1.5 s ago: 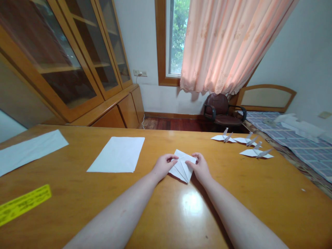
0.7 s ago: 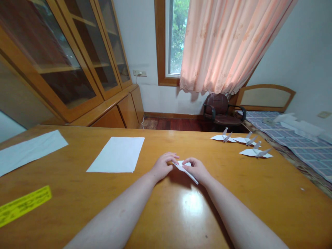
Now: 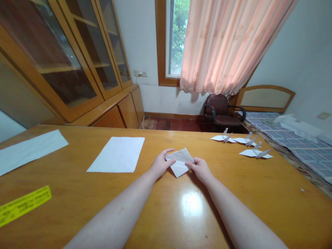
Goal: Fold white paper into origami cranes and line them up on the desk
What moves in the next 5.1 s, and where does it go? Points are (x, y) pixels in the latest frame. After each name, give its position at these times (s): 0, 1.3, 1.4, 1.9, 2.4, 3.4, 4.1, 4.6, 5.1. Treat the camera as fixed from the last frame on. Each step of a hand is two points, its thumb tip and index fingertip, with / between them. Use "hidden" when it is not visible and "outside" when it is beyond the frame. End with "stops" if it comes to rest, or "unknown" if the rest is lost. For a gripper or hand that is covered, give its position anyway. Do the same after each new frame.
left hand: (176, 161)/(174, 151) (171, 164)/(176, 163) (170, 167)/(177, 163) (176, 178)/(178, 168) (175, 171)/(178, 169) (172, 164)/(171, 164) (172, 164)/(174, 164) (184, 182)/(181, 165) (183, 178)/(177, 162)
right hand: (186, 163)/(186, 165) (188, 164)/(184, 166) (189, 164)/(184, 165) (190, 166)/(185, 166) (183, 171)/(183, 168) (185, 167)/(184, 168) (186, 166)/(183, 165) (187, 168)/(180, 167) (184, 171)/(181, 173)

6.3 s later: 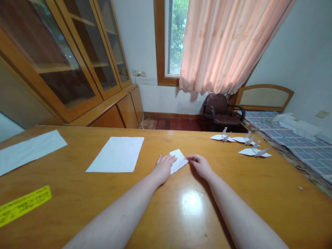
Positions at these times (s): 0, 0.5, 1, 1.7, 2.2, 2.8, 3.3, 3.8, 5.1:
white folded origami paper: (178, 160) (180, 163) (180, 163) (183, 164) (184, 163) (184, 168) (183, 167) (183, 166) (179, 170)
left hand: (170, 165)/(177, 159) (171, 165)/(178, 159) (175, 167)/(181, 162) (180, 173)/(185, 168) (181, 174)/(185, 171) (183, 178)/(188, 170) (182, 177)/(186, 167) (181, 173)/(185, 167) (175, 167)/(178, 164)
right hand: (190, 161)/(185, 159) (191, 162)/(185, 163) (186, 163)/(185, 164) (186, 164)/(189, 166) (189, 162)/(190, 163) (188, 162)/(187, 163) (189, 160)/(189, 159) (183, 175)/(186, 155) (181, 175)/(179, 162)

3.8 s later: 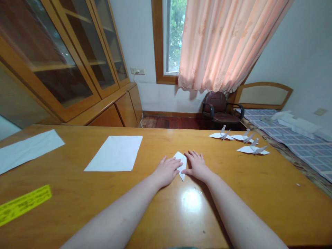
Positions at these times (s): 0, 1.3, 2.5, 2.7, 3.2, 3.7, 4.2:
white folded origami paper: (182, 165) (177, 168) (176, 169) (176, 169) (175, 168) (176, 167) (178, 168)
left hand: (180, 171)/(184, 165) (174, 165)/(177, 163) unknown
right hand: (182, 173)/(185, 154) (179, 173)/(178, 160) (180, 173)/(178, 173) (181, 171)/(178, 172) (182, 168)/(177, 167) stops

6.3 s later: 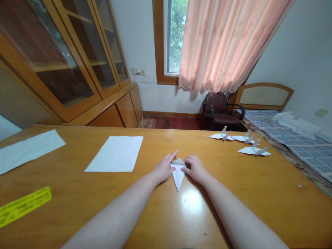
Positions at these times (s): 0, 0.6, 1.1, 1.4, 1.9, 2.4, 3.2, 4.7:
left hand: (174, 169)/(178, 151) (174, 166)/(176, 167) (176, 170)/(181, 165) (179, 172)/(181, 167) (180, 177)/(181, 167) (181, 176)/(179, 164) (178, 174)/(175, 162) (178, 169)/(179, 168)
right hand: (181, 169)/(183, 166) (185, 166)/(182, 168) (188, 164)/(183, 166) (188, 164)/(183, 166) (182, 168)/(180, 166) (187, 168)/(188, 169) (185, 168)/(188, 170) (184, 164)/(183, 161)

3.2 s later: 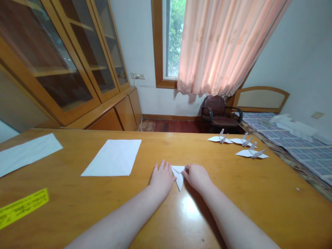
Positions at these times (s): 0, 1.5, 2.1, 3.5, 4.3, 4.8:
left hand: (176, 177)/(173, 166) (176, 173)/(176, 172) (173, 171)/(177, 163) (179, 182)/(178, 178) (179, 176)/(178, 178) (175, 172)/(175, 175)
right hand: (183, 171)/(186, 174) (182, 168)/(181, 165) (186, 165)/(183, 162) (182, 169)/(178, 163) stops

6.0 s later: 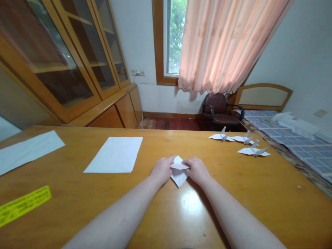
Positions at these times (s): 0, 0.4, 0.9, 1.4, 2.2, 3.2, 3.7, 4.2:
white folded origami paper: (179, 172) (179, 171) (178, 168) (176, 168) (176, 168) (176, 165) (176, 165) (179, 166)
left hand: (170, 168)/(176, 157) (174, 164)/(176, 161) (172, 163)/(171, 161) (171, 162)/(171, 163) (172, 162)/(172, 162) (166, 159)/(171, 154) (171, 160)/(172, 153) (173, 159)/(176, 154)
right hand: (187, 168)/(182, 165) (186, 163)/(186, 166) (187, 161)/(188, 166) (182, 165)/(183, 167) (181, 169)/(180, 166) stops

